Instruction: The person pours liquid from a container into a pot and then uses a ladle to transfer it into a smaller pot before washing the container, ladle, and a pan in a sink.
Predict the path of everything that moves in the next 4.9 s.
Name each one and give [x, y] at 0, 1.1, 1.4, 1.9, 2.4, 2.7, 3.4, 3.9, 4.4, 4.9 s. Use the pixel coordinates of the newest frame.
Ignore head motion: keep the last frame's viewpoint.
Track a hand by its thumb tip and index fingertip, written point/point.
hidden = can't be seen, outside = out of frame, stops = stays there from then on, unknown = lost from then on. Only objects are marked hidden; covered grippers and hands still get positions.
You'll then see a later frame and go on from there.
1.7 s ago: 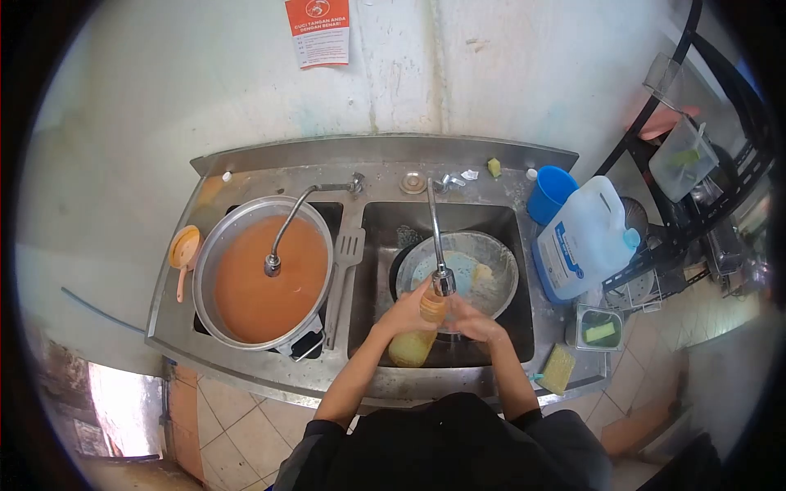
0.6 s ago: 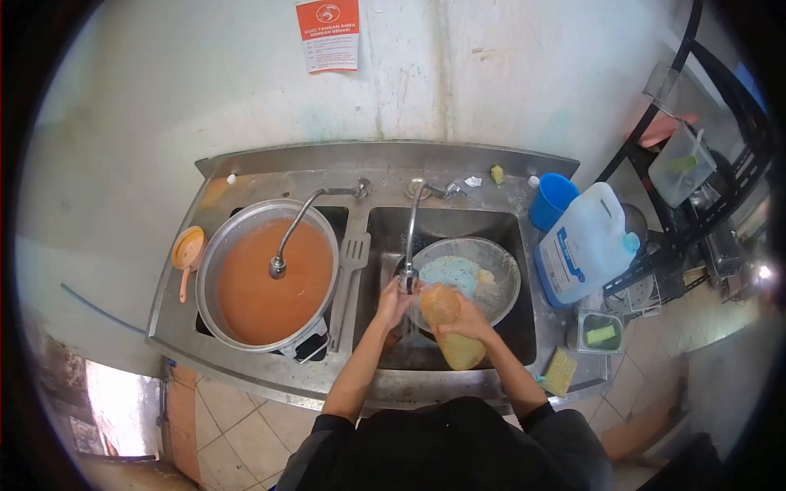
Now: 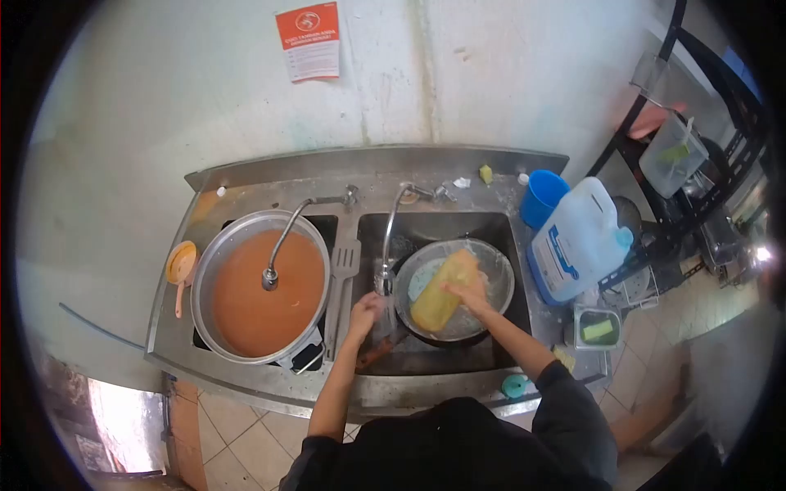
translucent orange plastic bottle: [442, 292] [453, 274] [446, 284] [457, 265] [445, 316] [458, 314] [408, 336] [420, 340] stops
chrome flexible faucet spout: [388, 234] [388, 234] [388, 234] [388, 234] [388, 234] [388, 234] [401, 241] [417, 243] [412, 232] [419, 225]
left hand: [378, 305]/[378, 292] [390, 328]/[392, 319] [392, 330]/[385, 321] [390, 325]/[368, 303] [391, 329]/[379, 317] [380, 312]/[367, 298] [405, 272]/[398, 269] [424, 277]/[416, 271] [419, 254]/[417, 256] [443, 274]/[436, 265]
right hand: [445, 284]/[459, 265] [461, 268]/[473, 260] [460, 272]/[475, 260] [466, 261]/[474, 255] [449, 302]/[429, 311] [461, 305]/[436, 317] [402, 331]/[413, 309] [414, 339]/[424, 312] [417, 325]/[421, 296] [424, 319]/[425, 301]

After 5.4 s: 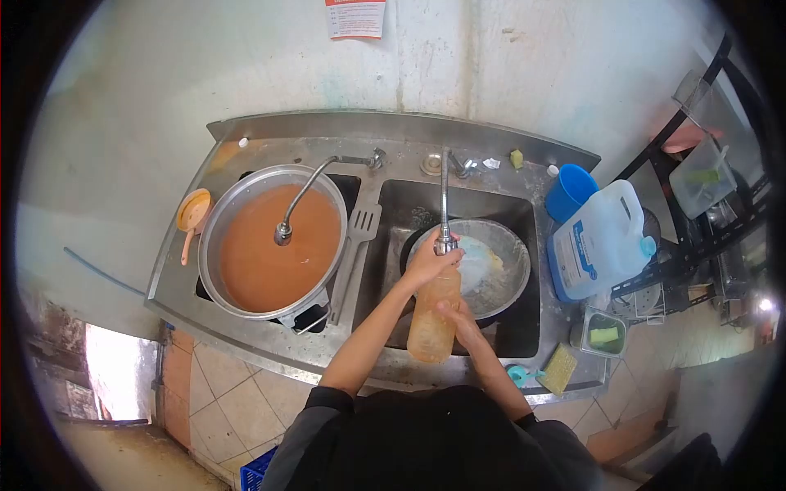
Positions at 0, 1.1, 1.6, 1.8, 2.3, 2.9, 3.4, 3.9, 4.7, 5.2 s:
translucent orange plastic bottle: [435, 313] [460, 277] [454, 279] [468, 312] [496, 320] [445, 317] [441, 313] [445, 314] [480, 310] [448, 316]
chrome flexible faucet spout: [445, 199] [406, 188] [423, 199] [424, 203] [434, 209] [440, 197] [439, 197] [432, 197] [403, 198] [403, 198]
left hand: [463, 253]/[457, 241] [412, 232]/[409, 228] [426, 251]/[422, 248] [422, 249]/[422, 250] [435, 254]/[435, 254] [448, 224]/[451, 236] [453, 254]/[445, 236] [404, 233]/[432, 232] [398, 283]/[395, 284] [386, 243]/[387, 229]
right hand: [439, 304]/[438, 291] [457, 270]/[467, 247] [453, 254]/[461, 237] [446, 281]/[441, 295] [481, 310]/[476, 335] [442, 295]/[436, 283] [437, 287]/[437, 269] [440, 282]/[435, 274] [458, 298]/[453, 312] [426, 285]/[424, 296]

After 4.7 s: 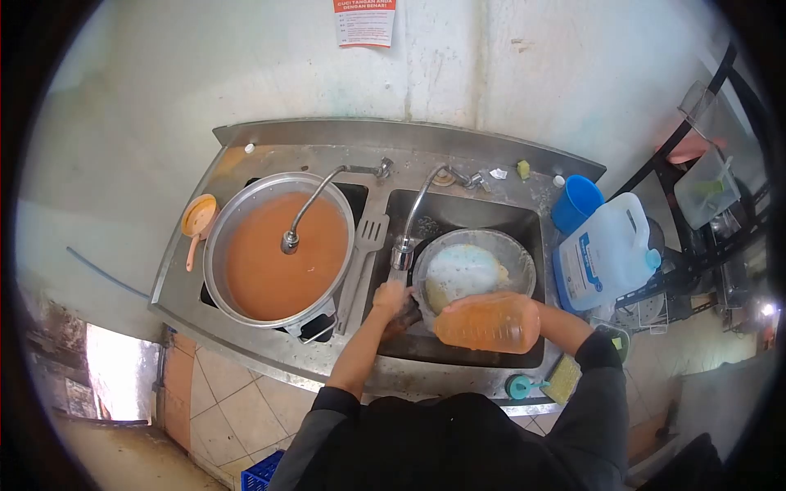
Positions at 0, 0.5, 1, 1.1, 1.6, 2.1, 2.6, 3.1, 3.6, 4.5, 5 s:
translucent orange plastic bottle: [488, 323] [455, 327] [444, 316] [450, 323] [447, 337] [446, 334] [432, 329] [422, 327] [436, 334] [435, 326] [443, 324]
chrome flexible faucet spout: [411, 211] [411, 211] [435, 214] [442, 216] [454, 232] [463, 228] [464, 232] [453, 222] [448, 220] [445, 225] [438, 219]
left hand: [405, 293]/[401, 294] [394, 254]/[395, 240] [437, 247]/[437, 241] [445, 251]/[443, 243] [461, 298]/[453, 270] [458, 300]/[462, 270] [457, 308]/[462, 270] [443, 308]/[448, 265] [446, 290]/[443, 264] [449, 280]/[442, 264] [441, 278]/[434, 261]
right hand: [467, 311]/[461, 324] [434, 297]/[431, 307] [440, 294]/[442, 276] [439, 308]/[446, 283] [443, 311]/[454, 288] [436, 316]/[447, 294] [443, 292]/[436, 286] [434, 285]/[429, 283] [419, 307]/[436, 282] [423, 304]/[439, 282] [432, 308]/[442, 287]

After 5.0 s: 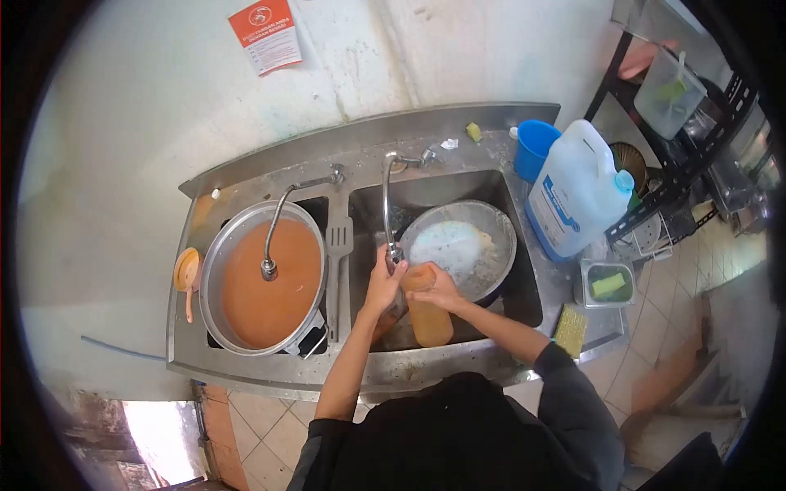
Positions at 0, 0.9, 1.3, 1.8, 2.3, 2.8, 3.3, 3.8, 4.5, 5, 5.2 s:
translucent orange plastic bottle: [426, 307] [437, 258] [446, 253] [450, 273] [465, 299] [443, 288] [411, 312] [406, 308] [402, 291] [261, 307] [157, 338]
chrome flexible faucet spout: [386, 207] [385, 211] [390, 211] [390, 212] [391, 215] [386, 212] [370, 218] [366, 212] [377, 205] [373, 210] [361, 207]
left hand: [408, 263]/[398, 248] [409, 262]/[395, 246] [416, 265]/[402, 248] [418, 267]/[403, 251] [419, 265]/[402, 248] [412, 260]/[400, 244] [403, 278]/[381, 247] [413, 298]/[374, 279] [357, 280]/[384, 285] [227, 303]/[217, 291] [150, 334]/[126, 344]
right hand: [410, 295]/[417, 271] [437, 226]/[444, 212] [444, 229]/[454, 216] [451, 230]/[449, 232] [457, 286]/[432, 292] [459, 251]/[447, 251] [387, 297]/[388, 275] [366, 243]/[367, 244] [380, 245]/[383, 244] [385, 256]/[388, 246] [381, 280]/[400, 257]

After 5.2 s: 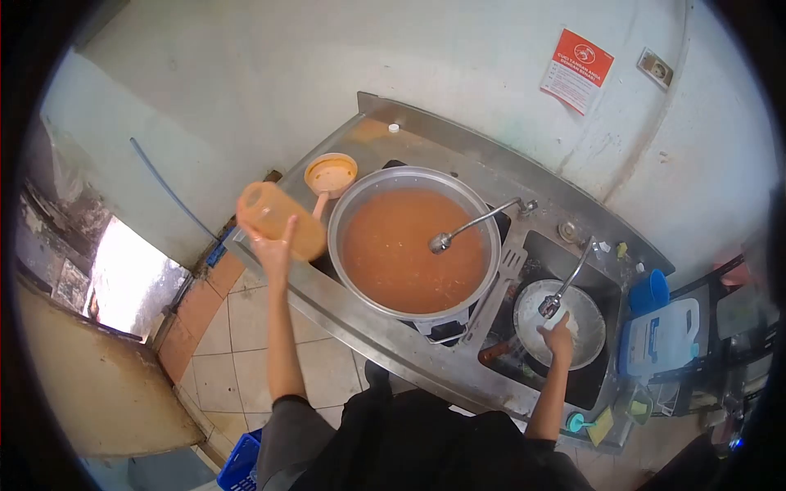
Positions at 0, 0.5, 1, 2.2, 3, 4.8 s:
pink plastic ladle scoop: [330, 177] [330, 177] [332, 173] [544, 309] [565, 348] [549, 350]
light green sponge: [640, 408] [640, 408] [640, 408] [642, 408] [542, 337] [538, 354]
left hand: [295, 217]/[242, 201] [284, 228]/[229, 231] [332, 188]/[334, 197] [527, 330]/[522, 336] [545, 371]/[539, 376] [524, 366]/[516, 367]
right hand: [542, 320]/[559, 312] [485, 306]/[503, 297] [520, 375]/[537, 374] [637, 403]/[640, 404] [541, 340]/[543, 333] [531, 360]/[525, 353]

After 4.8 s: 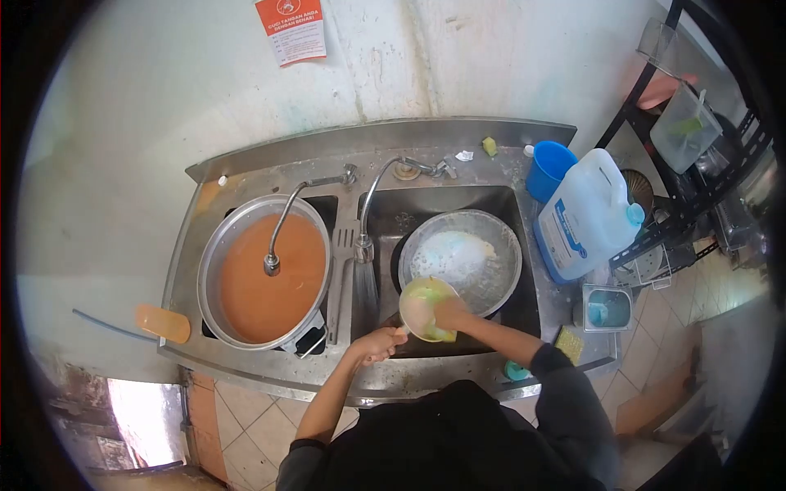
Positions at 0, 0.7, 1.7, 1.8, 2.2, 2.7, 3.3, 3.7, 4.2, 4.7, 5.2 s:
chrome flexible faucet spout: [367, 203] [367, 203] [367, 203] [367, 203] [367, 203] [367, 203] [367, 203] [367, 203] [367, 203] [400, 215] [414, 221]
pink plastic ladle scoop: [429, 309] [418, 313] [413, 284] [416, 278] [433, 270] [431, 273] [460, 263] [431, 279] [388, 290] [395, 290] [439, 293]
light green sponge: [436, 313] [435, 298] [436, 280] [429, 281] [437, 268] [423, 278] [445, 314] [527, 293] [598, 311] stops
left hand: [407, 339]/[401, 344] [398, 337]/[395, 343] [408, 316]/[406, 328] [409, 307]/[406, 315] [411, 310]/[408, 317] [411, 315]/[408, 321] [419, 300]/[412, 321] [409, 314]/[402, 335] [379, 319]/[382, 329] [387, 317]/[387, 332] [416, 306]/[402, 302]
right hand: [434, 321]/[428, 316] [435, 314]/[427, 305] [438, 284]/[434, 269] [435, 293]/[428, 280] [441, 273]/[435, 259] [416, 291]/[407, 284] [454, 264]/[437, 254] [544, 271]/[533, 262] [501, 291]/[502, 263] [388, 245]/[392, 265] [408, 249]/[412, 268]

